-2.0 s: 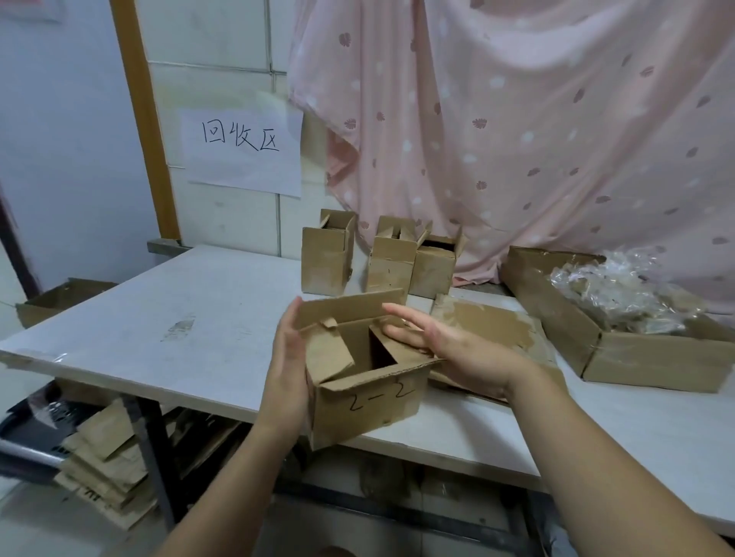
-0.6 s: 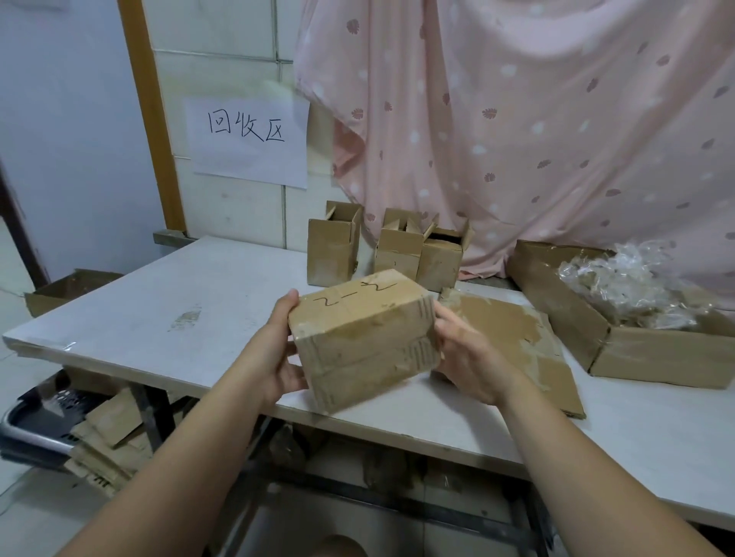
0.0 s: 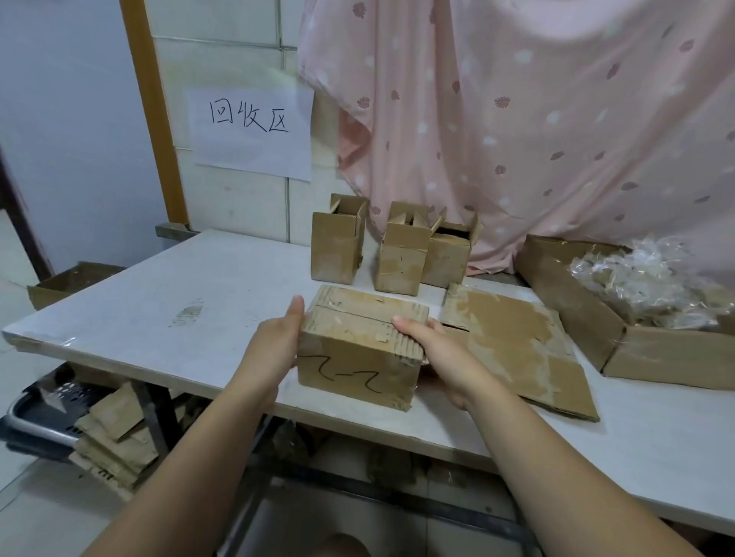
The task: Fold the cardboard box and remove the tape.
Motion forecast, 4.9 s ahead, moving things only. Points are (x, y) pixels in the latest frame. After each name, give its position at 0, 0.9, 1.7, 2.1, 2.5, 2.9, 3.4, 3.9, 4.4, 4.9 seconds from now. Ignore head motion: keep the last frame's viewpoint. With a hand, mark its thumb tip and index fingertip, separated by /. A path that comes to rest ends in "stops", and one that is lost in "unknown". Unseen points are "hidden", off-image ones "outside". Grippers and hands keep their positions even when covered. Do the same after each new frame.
left hand: (296, 295)/(323, 320) (305, 336)/(310, 318) (296, 336)/(304, 336) (291, 343)/(304, 342) (287, 327)/(292, 324) (320, 350)/(315, 315) (310, 318)/(322, 322) (291, 294)/(303, 293) (293, 284)/(302, 262) (292, 278)/(291, 277)
right hand: (393, 317)/(392, 322) (397, 309)/(403, 296) (391, 310)/(398, 298) (394, 311)/(400, 298) (391, 314)/(398, 299) (390, 315)/(396, 301) (344, 332)/(343, 313) (350, 338)/(344, 323) (353, 341)/(335, 323) (350, 342)/(325, 320)

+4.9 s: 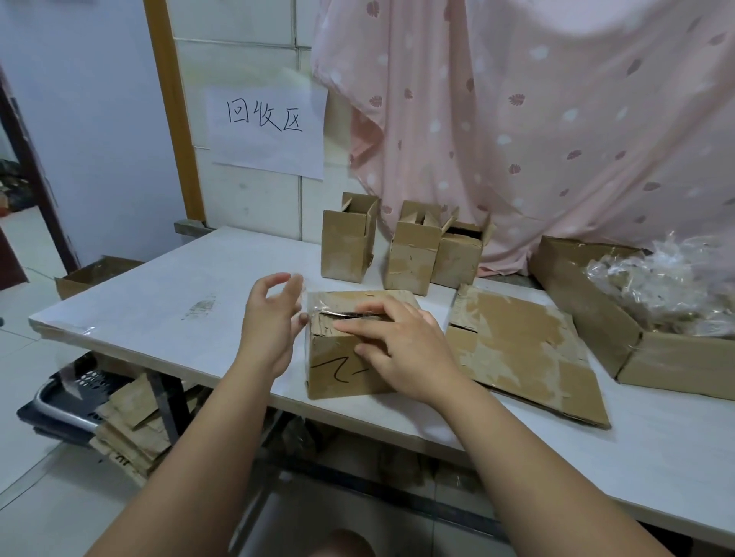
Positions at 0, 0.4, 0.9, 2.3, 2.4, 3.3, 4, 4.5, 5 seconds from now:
cardboard box marked 2-2: (362, 342) (359, 343) (359, 342) (342, 341) (342, 341) (344, 339) (331, 342) (325, 352) (327, 353)
strip of clear tape: (317, 303) (300, 288) (299, 304) (297, 282) (295, 287) (309, 289) (289, 242) hidden hidden
left hand: (299, 274)/(298, 272) (308, 330)/(315, 320) (293, 318)/(303, 327) (288, 288)/(297, 294) (283, 293)/(292, 299) (287, 289)/(305, 288) (303, 243)/(303, 263) (331, 291)/(295, 271) (282, 290)/(294, 289)
right hand: (354, 339)/(330, 315) (353, 354)/(333, 304) (336, 356)/(331, 307) (338, 346)/(329, 327) (341, 345)/(324, 327) (356, 346)/(308, 307) (347, 351)/(333, 314) (334, 346)/(332, 324) (334, 346)/(327, 312)

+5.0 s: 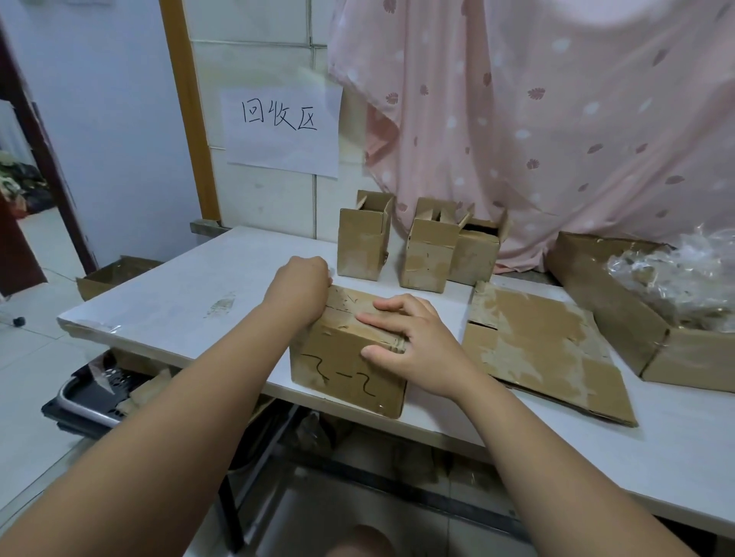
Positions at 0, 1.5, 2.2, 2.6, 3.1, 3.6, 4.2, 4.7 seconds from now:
cardboard box marked 2-2: (350, 350) (351, 347) (354, 338) (371, 346) (373, 336) stops
strip of clear tape: hidden (264, 297) (305, 250) (371, 269) (419, 279) (445, 275) (629, 261) (660, 284)
left hand: (304, 288)/(316, 287) (299, 291)/(275, 272) (327, 248)/(331, 234) (370, 225)/(378, 231) (421, 273)/(387, 231) (452, 254)/(461, 275) (471, 299)/(467, 295) (474, 298)/(477, 302)
right hand: (359, 343)/(351, 309) (359, 333)/(357, 306) (351, 325)/(364, 287) (381, 315)/(401, 256) (438, 283)/(429, 270) (450, 274)/(450, 266) (646, 267)/(639, 242) (647, 310)/(651, 300)

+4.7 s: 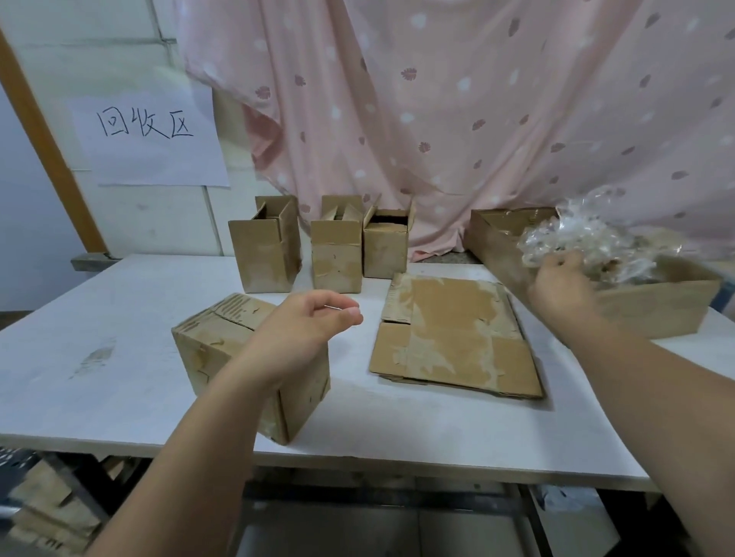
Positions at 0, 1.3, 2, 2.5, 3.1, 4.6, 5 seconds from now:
cardboard box marked 2-2: (253, 364) (253, 364) (245, 372) (237, 385) (244, 378) (245, 377) (246, 372)
left hand: (359, 304)/(365, 306) (354, 293)/(364, 298) (274, 334)/(262, 325) (205, 334)/(200, 331) (254, 359)/(217, 356) (251, 359)/(260, 353) (274, 376)/(264, 346)
right hand: (544, 278)/(548, 266) (506, 257)/(494, 249) (270, 340)/(285, 319) (255, 349)/(280, 335) (292, 325)/(272, 322) (284, 414)/(208, 375) (317, 313)/(330, 318)

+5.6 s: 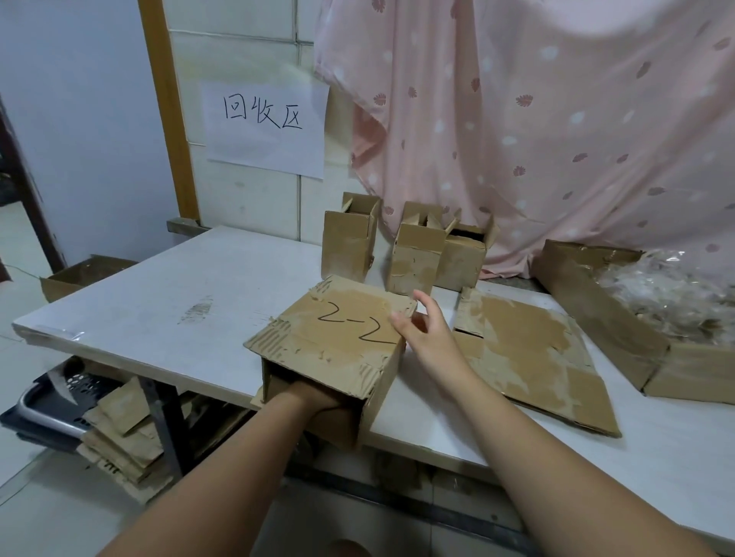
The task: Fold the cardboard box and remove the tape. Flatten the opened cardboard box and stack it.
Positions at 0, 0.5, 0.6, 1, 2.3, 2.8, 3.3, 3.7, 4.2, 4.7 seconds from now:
cardboard box marked 2-2: (335, 350) (323, 350) (332, 350) (357, 372) (486, 324) (543, 345) (539, 347) (539, 354) stops
plain small cardboard box: (462, 258) (462, 258) (462, 258) (462, 258) (462, 258) (462, 258) (462, 258) (462, 258) (474, 252) (519, 224)
left hand: (372, 394)/(342, 363) (315, 326)/(315, 318) (308, 352)/(315, 333) (298, 342)/(292, 318) (456, 349)/(445, 330) (486, 356)/(471, 329) (463, 341)/(460, 320) (404, 311)/(410, 302) (404, 314)/(413, 308) (398, 311)/(409, 305)
right hand: (389, 307)/(407, 288) (394, 308)/(373, 293) (407, 315)/(380, 301) (433, 360)/(411, 328) (498, 349)/(518, 330) (571, 359)/(577, 335) (529, 342)/(501, 322) (474, 274)/(465, 244) (460, 264)/(469, 253) (487, 232)/(519, 217)

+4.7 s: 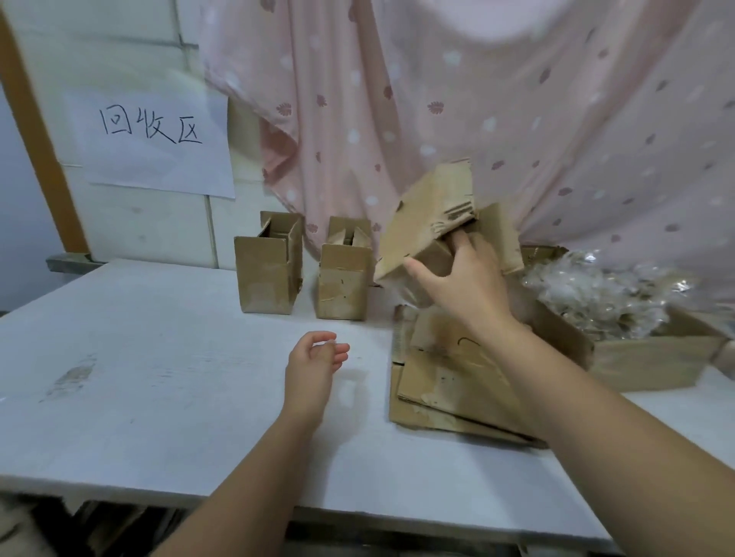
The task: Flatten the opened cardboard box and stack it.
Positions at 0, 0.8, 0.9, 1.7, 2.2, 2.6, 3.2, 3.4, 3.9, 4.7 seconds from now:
plain small cardboard box: (442, 239) (258, 421) (277, 407) (279, 413) (278, 418) (261, 416) (266, 423) (288, 408) stops
left hand: (326, 345)/(339, 336) (198, 345)/(200, 360) (218, 353)/(206, 358) (222, 365)/(251, 339) (262, 412)/(249, 349) (205, 328)/(234, 313) (201, 346)/(240, 396) (188, 351)/(228, 392) (232, 339)/(235, 366) (201, 381)/(210, 386)
right hand: (411, 251)/(442, 230) (314, 371)/(307, 371) (334, 359)/(337, 313) (304, 362)/(306, 352) (301, 414)/(313, 368) (299, 395)/(318, 343) (307, 411)/(321, 328) (329, 354)/(326, 360) (334, 350)/(339, 327) (320, 366)/(319, 338)

